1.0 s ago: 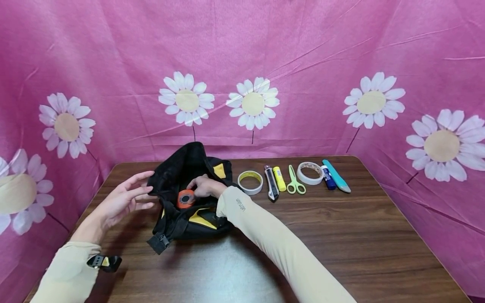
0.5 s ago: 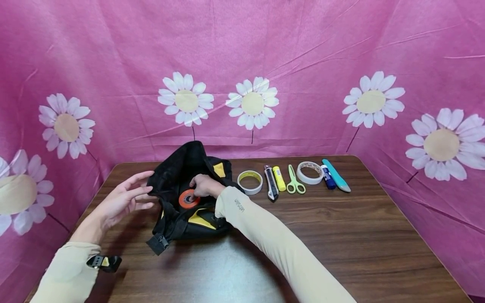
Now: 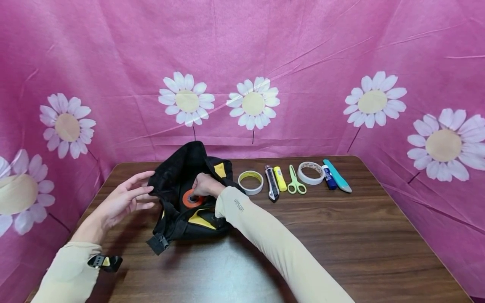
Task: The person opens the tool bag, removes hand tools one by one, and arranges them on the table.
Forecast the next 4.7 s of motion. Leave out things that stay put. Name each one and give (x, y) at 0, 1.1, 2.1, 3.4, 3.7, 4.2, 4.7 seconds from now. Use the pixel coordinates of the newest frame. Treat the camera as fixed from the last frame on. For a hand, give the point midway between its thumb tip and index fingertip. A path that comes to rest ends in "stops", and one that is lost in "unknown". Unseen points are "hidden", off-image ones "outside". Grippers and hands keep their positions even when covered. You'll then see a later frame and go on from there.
orange tape roll: (192, 199) (191, 187) (239, 162) (356, 170) (355, 175) stops
left hand: (153, 181) (153, 181) (153, 184) (152, 190) stops
right hand: (197, 197) (192, 183) (243, 156) (375, 172) (374, 176) (372, 181) (369, 181)

